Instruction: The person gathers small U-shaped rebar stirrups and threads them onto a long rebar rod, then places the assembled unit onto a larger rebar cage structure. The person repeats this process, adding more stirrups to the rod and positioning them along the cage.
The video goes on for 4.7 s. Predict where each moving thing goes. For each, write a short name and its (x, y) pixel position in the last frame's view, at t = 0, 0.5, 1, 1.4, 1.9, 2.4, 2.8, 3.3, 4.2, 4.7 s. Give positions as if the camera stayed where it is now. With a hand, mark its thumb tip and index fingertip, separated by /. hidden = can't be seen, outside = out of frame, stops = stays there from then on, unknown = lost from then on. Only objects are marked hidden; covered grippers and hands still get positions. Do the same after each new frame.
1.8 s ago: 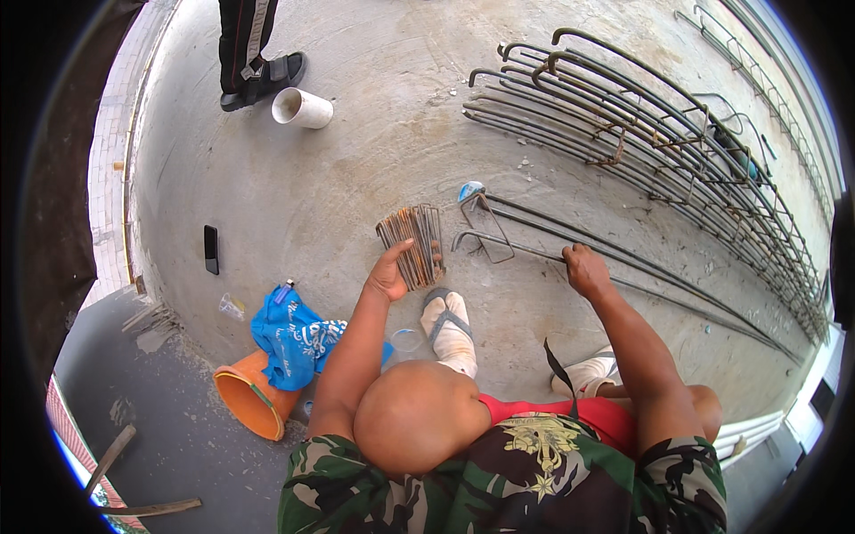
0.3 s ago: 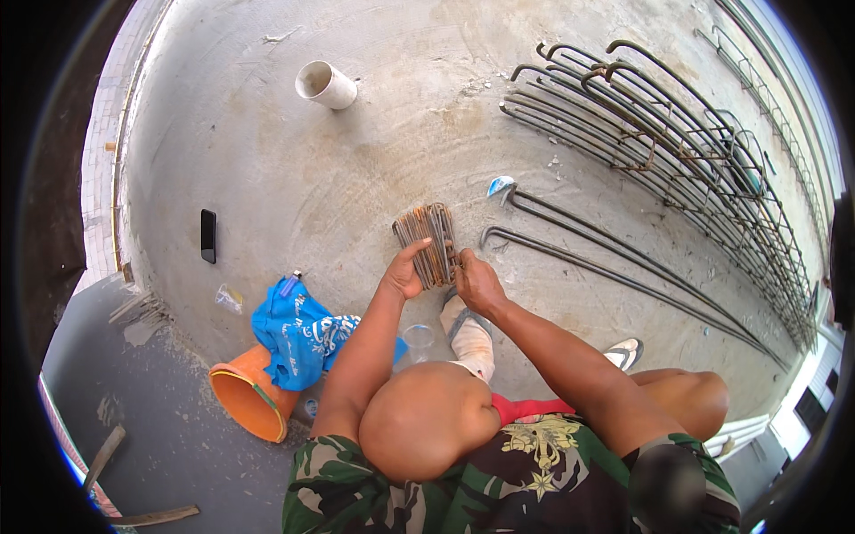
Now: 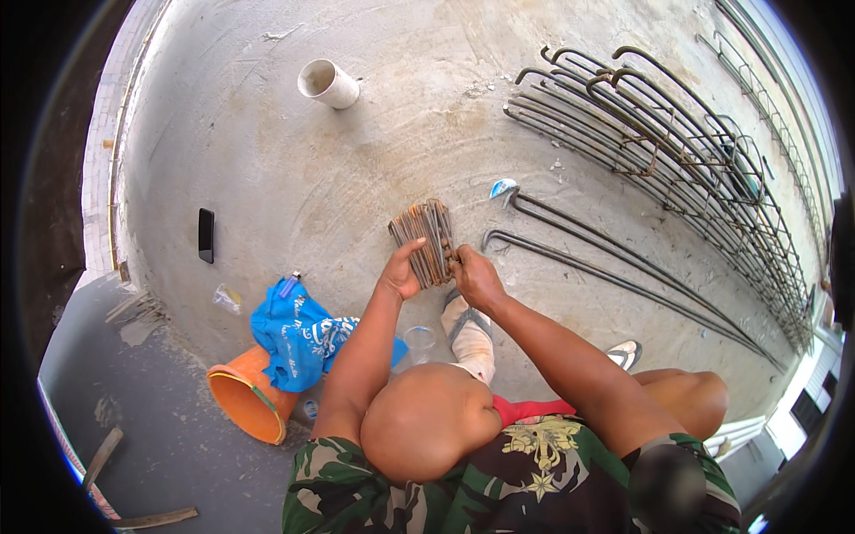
single rectangular rebar stirrup: (448, 238) (465, 232) (471, 224) (452, 237) hidden hidden hidden hidden hidden hidden
right hand: (455, 264)/(459, 259) (461, 263)/(471, 260) (469, 256)/(470, 257) (458, 266)/(462, 260) (552, 230)/(557, 224) (560, 233)/(559, 230) (558, 243)/(556, 240) (536, 242)/(537, 239) (561, 239)/(563, 233) (550, 258)/(557, 245)

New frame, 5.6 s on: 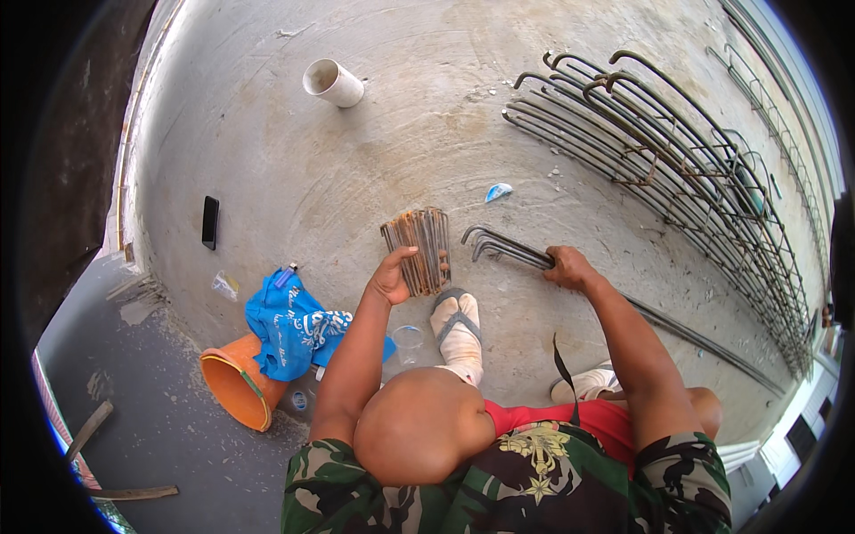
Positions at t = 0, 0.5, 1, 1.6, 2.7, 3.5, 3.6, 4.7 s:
bundle of rusty rebar stirrups: (418, 250) (432, 250) (437, 251) (446, 258) (445, 252) (456, 261) (456, 261) (470, 267)
bunch of long hooked rebar rods: (631, 303) (640, 308) (640, 310) (639, 314) (637, 314) (636, 319) stops
left hand: (413, 248)/(437, 245) (429, 249)/(453, 250) (433, 253)/(459, 249) (444, 261)/(464, 261) (450, 264)/(460, 258) (463, 274)/(468, 259) (463, 274)/(468, 259) (470, 284)/(477, 273)
right hand: (548, 274)/(549, 260) (539, 276)/(550, 272) (537, 271)/(549, 274) (535, 274)/(548, 278) (534, 273)/(549, 273) (530, 280)/(544, 283) stops

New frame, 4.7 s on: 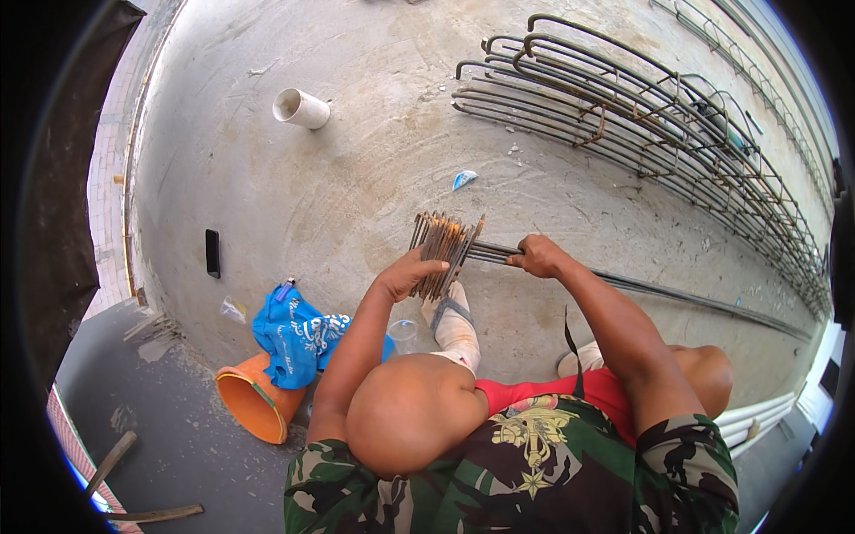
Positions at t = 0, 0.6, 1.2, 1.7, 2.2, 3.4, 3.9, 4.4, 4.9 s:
bundle of rusty rebar stirrups: (445, 251) (445, 254) (459, 253) (460, 245) (462, 240) (465, 235) (467, 233) (472, 230) (475, 235)
left hand: (446, 266)/(455, 256) (453, 264)/(447, 239) (444, 268)/(436, 230) (438, 260)/(422, 218) (438, 256)/(426, 233) (458, 266)/(440, 247) (467, 270)/(449, 233) (444, 252)/(443, 237) (449, 221)/(455, 226)
right hand: (508, 263)/(524, 258) (509, 263)/(525, 261) (510, 260)/(525, 261) (512, 252)/(527, 256) (514, 249)/(529, 251) (515, 247)/(530, 250) (515, 242)/(530, 245) (523, 245)/(530, 246) (525, 249)/(532, 245)

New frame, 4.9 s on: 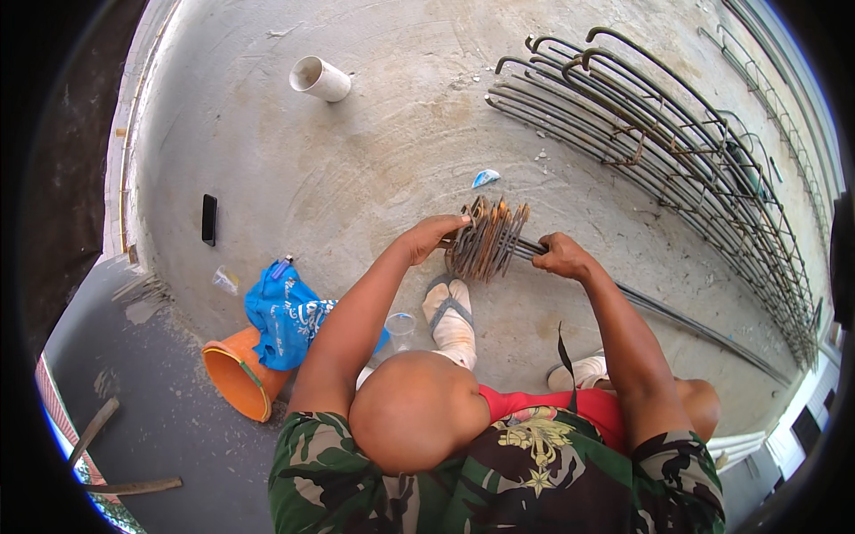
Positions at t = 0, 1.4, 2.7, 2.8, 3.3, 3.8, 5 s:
bundle of rusty rebar stirrups: (489, 239) (489, 239) (533, 257) (549, 261) (649, 303) stops
bunch of long hooked rebar rods: (633, 295) (591, 281) (624, 279) (630, 277) (647, 282) (646, 296) (765, 321)
left hand: (464, 221)/(468, 226) (469, 246)/(475, 241) (467, 245)/(476, 242) (466, 245)/(475, 244) (461, 245)/(468, 241) (457, 240)/(457, 237) (520, 147)/(498, 145)
right hand: (537, 259)/(543, 255) (475, 249)/(477, 223) (509, 255)/(522, 224) (529, 258)/(538, 232) (640, 295)/(648, 277) (588, 282)/(590, 265) (679, 311)/(679, 312)

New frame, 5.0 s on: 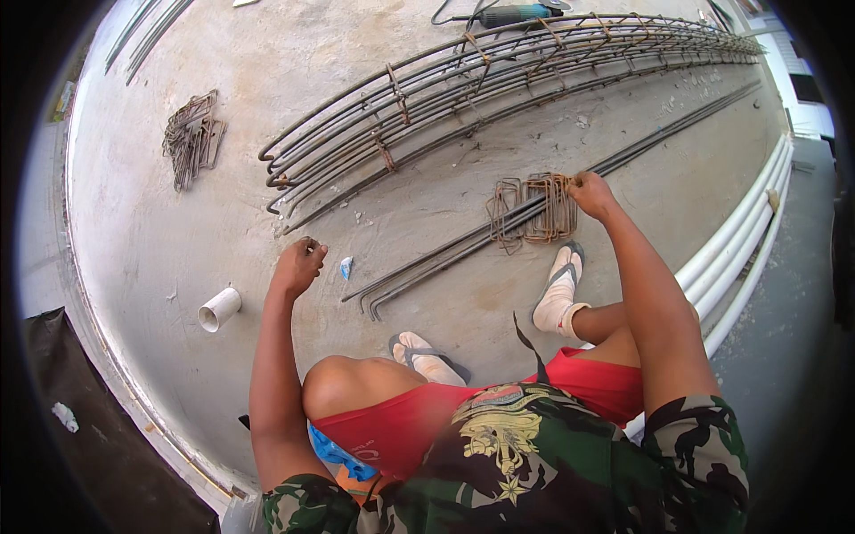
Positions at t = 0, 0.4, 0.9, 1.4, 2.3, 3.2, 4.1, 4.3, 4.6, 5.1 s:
bunch of long hooked rebar rods: (572, 186) (572, 186) (572, 186) (539, 184) (525, 197) (525, 199) (534, 203) stops
left hand: (325, 250)/(319, 257) (339, 192)/(337, 200) (363, 281)/(356, 292) (354, 284)/(354, 292) (358, 283)/(358, 289) stops
right hand: (567, 188)/(571, 185) (529, 281)/(529, 260) (524, 328)/(523, 302) (526, 342)/(522, 312) (446, 281)/(451, 274) (436, 241)/(438, 239) (410, 312)/(411, 309) (407, 314)/(409, 311) (406, 316)/(408, 313) (405, 313)/(397, 304)

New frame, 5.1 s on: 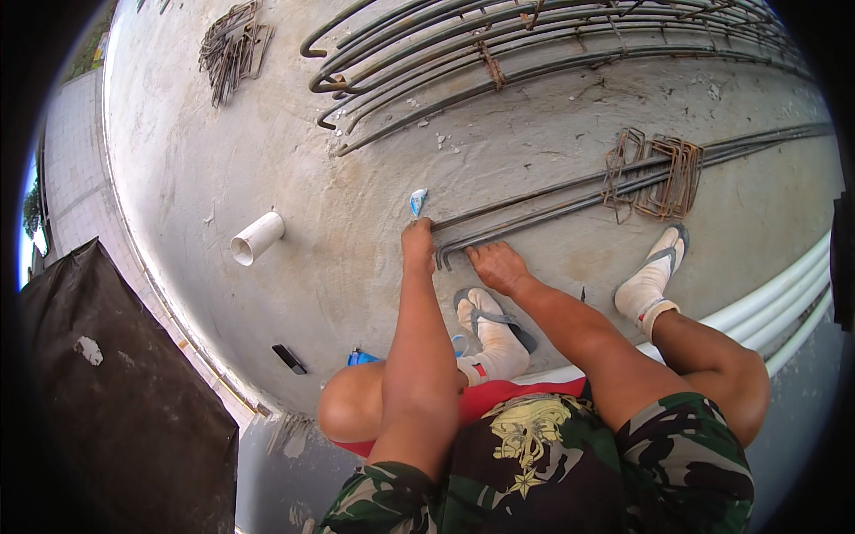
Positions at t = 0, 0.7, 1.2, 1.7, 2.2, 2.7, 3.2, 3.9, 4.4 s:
bunch of long hooked rebar rods: (655, 168) (661, 165) (673, 159) stops
left hand: (427, 222)/(430, 223) (429, 224)/(431, 227) (498, 146)/(485, 133) (559, 129)/(556, 123) (581, 152)/(569, 142) (549, 445)/(505, 385) (539, 173)/(522, 167) (608, 167)/(598, 171) (595, 170)/(583, 165)
right hand: (480, 263)/(472, 250) (490, 261)/(492, 257) (702, 188)/(702, 178) (687, 240)/(690, 219) (619, 205)/(620, 192) (627, 191)/(626, 189) (634, 204)/(633, 200) (611, 161)/(612, 172) (605, 165)/(608, 174)

